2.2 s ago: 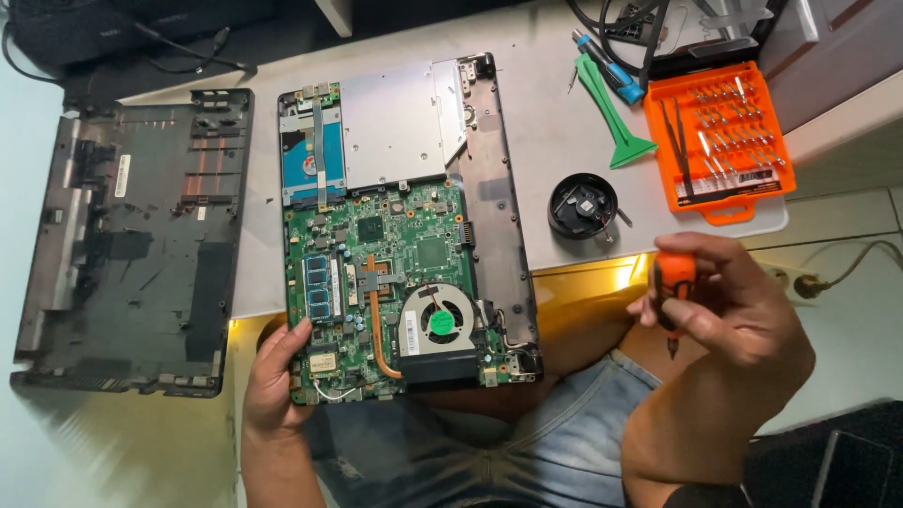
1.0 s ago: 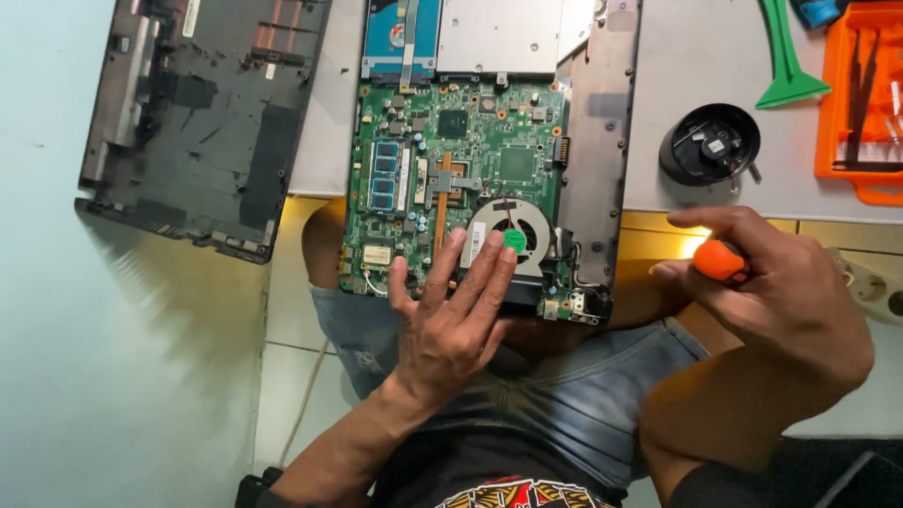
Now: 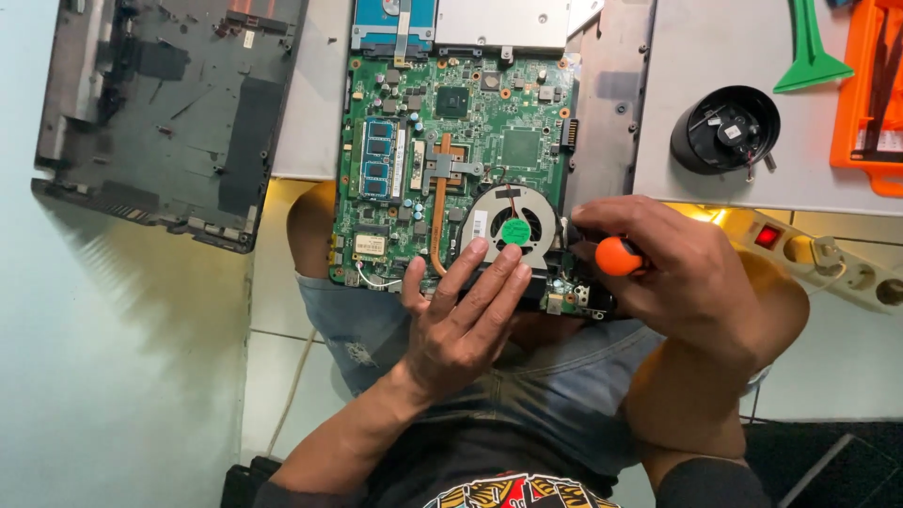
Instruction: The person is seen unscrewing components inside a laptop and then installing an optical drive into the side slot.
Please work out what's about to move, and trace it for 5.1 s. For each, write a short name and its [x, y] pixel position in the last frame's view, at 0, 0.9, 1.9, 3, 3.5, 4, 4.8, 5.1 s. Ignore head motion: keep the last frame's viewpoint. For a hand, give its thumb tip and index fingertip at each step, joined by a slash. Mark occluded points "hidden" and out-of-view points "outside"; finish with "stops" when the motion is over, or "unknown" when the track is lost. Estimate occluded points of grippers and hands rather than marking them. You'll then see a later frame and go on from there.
orange and black screwdriver: [619, 257] [645, 270] [640, 271] [681, 254] [664, 255] [660, 253] [654, 261] [649, 260]
left hand: [516, 296]/[527, 266] [518, 298]/[526, 269] [514, 300]/[528, 270] [522, 293]/[545, 269] [529, 290]/[547, 270] [537, 297]/[560, 283] stops
right hand: [594, 262]/[584, 217] [604, 277]/[595, 236] [620, 290]/[569, 247] [672, 285]/[703, 235] [663, 287]/[663, 241] [664, 284]/[662, 241] [656, 291]/[652, 248] [655, 287]/[647, 248]

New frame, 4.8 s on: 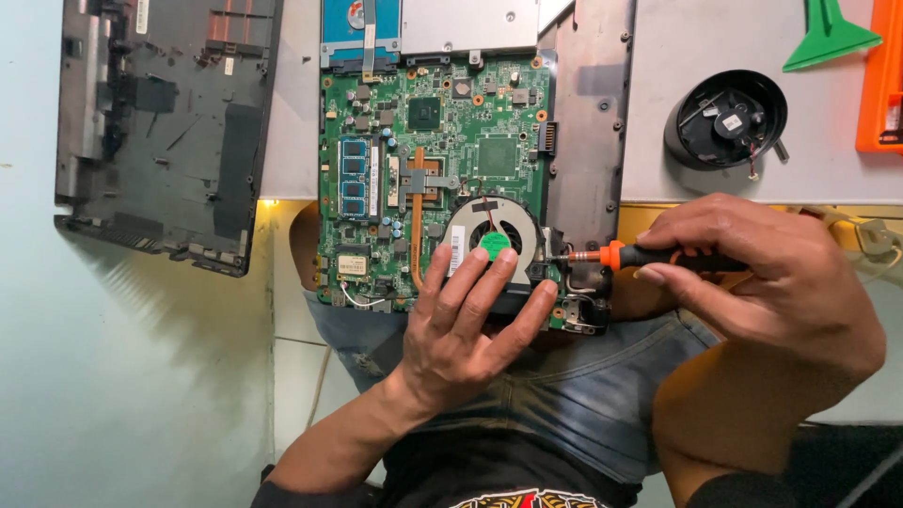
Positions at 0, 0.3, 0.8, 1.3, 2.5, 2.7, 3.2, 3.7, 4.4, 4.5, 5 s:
orange and black screwdriver: [652, 257] [648, 255] [648, 250] [710, 252] [663, 301] [653, 295] [657, 308] [625, 344] [625, 339] [625, 338] [687, 314]
left hand: [534, 296]/[550, 286] [539, 295]/[552, 287] [534, 292]/[555, 285] [536, 302]/[560, 287] [574, 335]/[599, 332] [566, 340]/[587, 331] [557, 337]/[565, 361] [554, 337]/[579, 352] [559, 339]/[586, 350] [560, 338]/[587, 342] [580, 362]/[590, 348]
right hand: [656, 289]/[649, 243] [655, 284]/[645, 242] [653, 274]/[644, 241] [711, 287]/[715, 233] [646, 338]/[724, 248] [630, 334]/[713, 253] [630, 344]/[716, 282] [626, 376]/[658, 324] [627, 367]/[670, 326] [612, 365]/[661, 332] [692, 331]/[770, 300]

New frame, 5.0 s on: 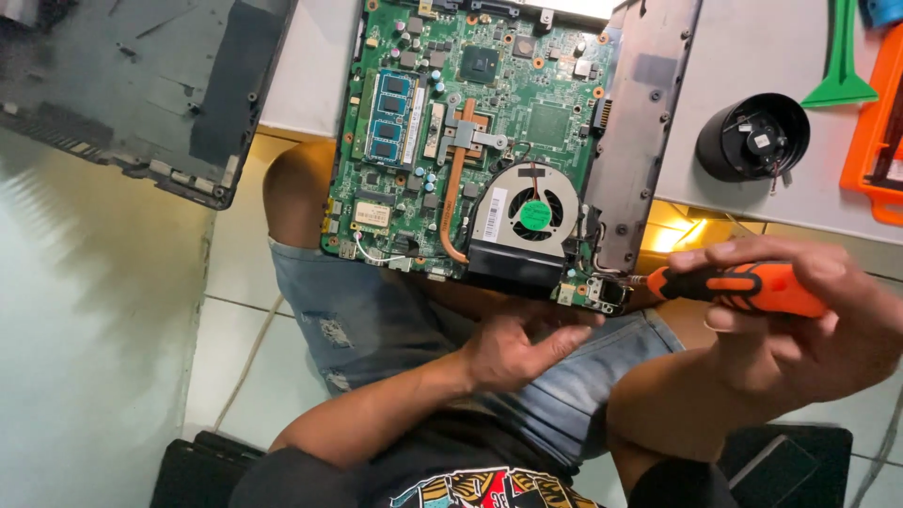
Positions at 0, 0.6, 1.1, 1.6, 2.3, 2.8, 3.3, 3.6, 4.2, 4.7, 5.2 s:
orange and black screwdriver: [727, 285] [706, 288] [710, 285] [715, 284] [706, 283] [691, 305] [728, 267] [694, 104] [651, 122] [660, 145] [654, 146]
left hand: [576, 336]/[583, 324] [530, 332]/[535, 323] [534, 320]/[534, 310] [534, 330]/[540, 312] [541, 318]/[542, 306] [540, 323]/[544, 307] [454, 451]/[488, 418] [349, 106]/[327, 36] [369, 53]/outside [396, 99]/[400, 13] [387, 94]/[401, 23]
right hand: [719, 305]/[828, 271] [673, 330]/[767, 281] [682, 325]/[781, 285] [693, 319]/[795, 285] [673, 310]/[749, 273] [658, 335]/[724, 313] [682, 290]/[832, 201] [687, 153]/[723, 57] [644, 151]/[671, 83] [648, 163]/[679, 105] [641, 167]/[672, 105]

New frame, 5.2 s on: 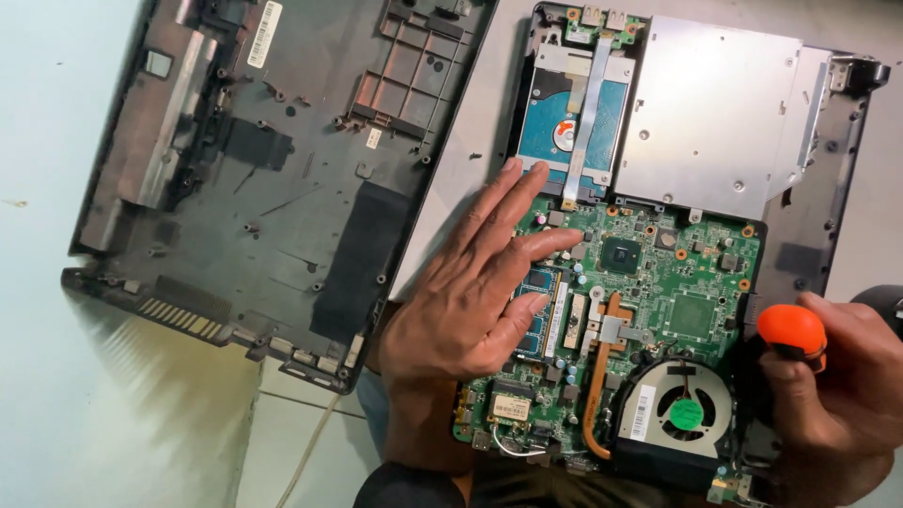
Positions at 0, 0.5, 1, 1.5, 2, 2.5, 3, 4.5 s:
left hand: [542, 299]/[572, 239] [540, 295]/[563, 269] [537, 297]/[561, 271] [538, 297]/[558, 274] [538, 297]/[557, 276] [540, 298]/[559, 278] [540, 299]/[561, 283] [546, 320]/[564, 294]
right hand: [773, 350]/[816, 302] [765, 346]/[805, 300] [757, 345]/[804, 300] [763, 345]/[806, 300] [767, 348]/[808, 302] [770, 353]/[811, 303] [774, 357]/[814, 307] [793, 354]/[816, 310]

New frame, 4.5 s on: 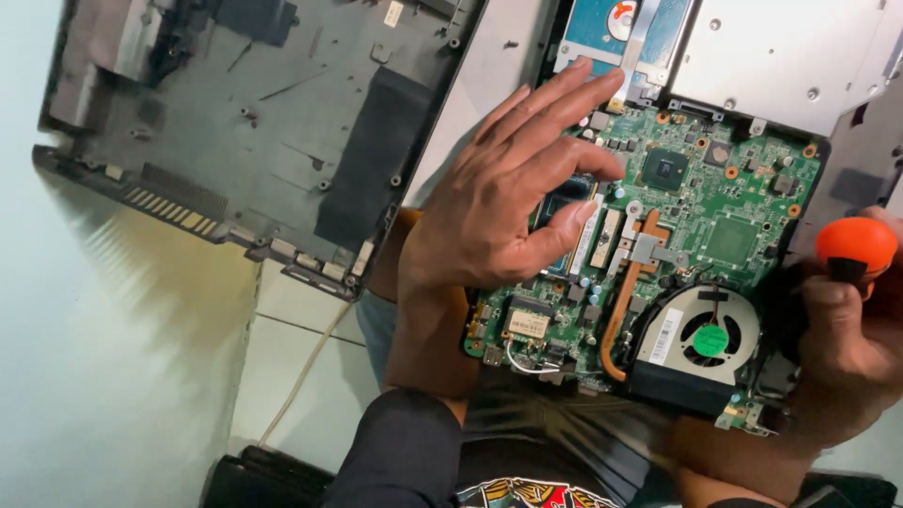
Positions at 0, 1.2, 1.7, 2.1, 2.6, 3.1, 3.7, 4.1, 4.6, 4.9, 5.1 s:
orange and black screwdriver: [855, 251] outside outside outside outside outside outside outside outside outside outside
open laptop with exposed motherboard: [698, 193] [746, 196] [765, 176] [780, 163] [791, 161] [798, 163] [788, 179] [803, 161] stops
left hand: [584, 213]/[607, 184] [542, 159]/[594, 125] [563, 136]/[621, 71] [588, 109]/[657, 51] [614, 108]/[677, 70] [621, 108]/[686, 68] [618, 129]/[664, 90] [623, 221]/[661, 183] [344, 110]/[333, 68] [355, 85]/[354, 47] [367, 97]/[371, 61]
right hand: [832, 274]/[871, 227] [895, 285]/outside [881, 276]/outside [872, 281]/outside [869, 277]/outside [879, 276]/outside [869, 266]/outside [897, 234]/outside outside outside outside

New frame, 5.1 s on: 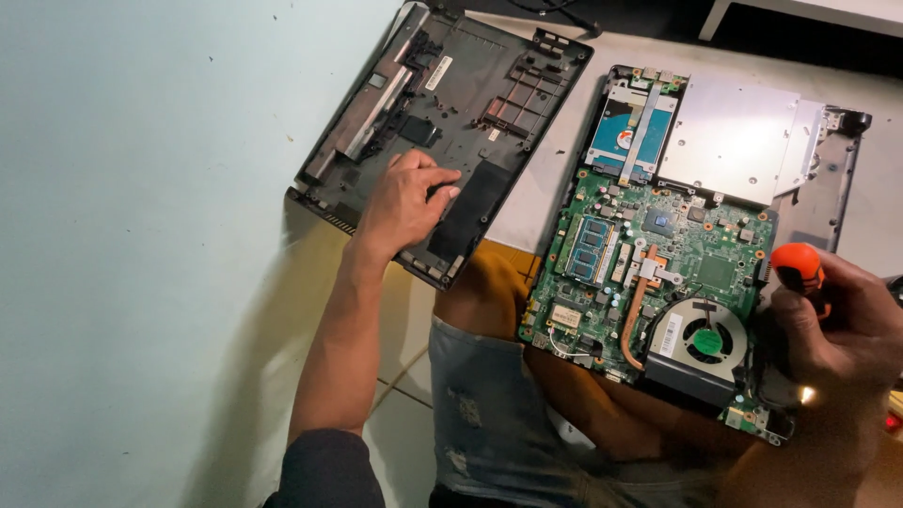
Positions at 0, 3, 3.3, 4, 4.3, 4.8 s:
orange and black screwdriver: [799, 270] hidden [863, 283] [858, 280] [849, 285] [855, 288]
black laptop bottom cover: [439, 141] [364, 120] [355, 120] [400, 88] [404, 130] [413, 141]
left hand: [450, 192]/[456, 179] [392, 212]/[360, 202] [365, 217]/[345, 208] [413, 220]/[401, 191] [420, 230]/[419, 213] [402, 226]/[412, 203]

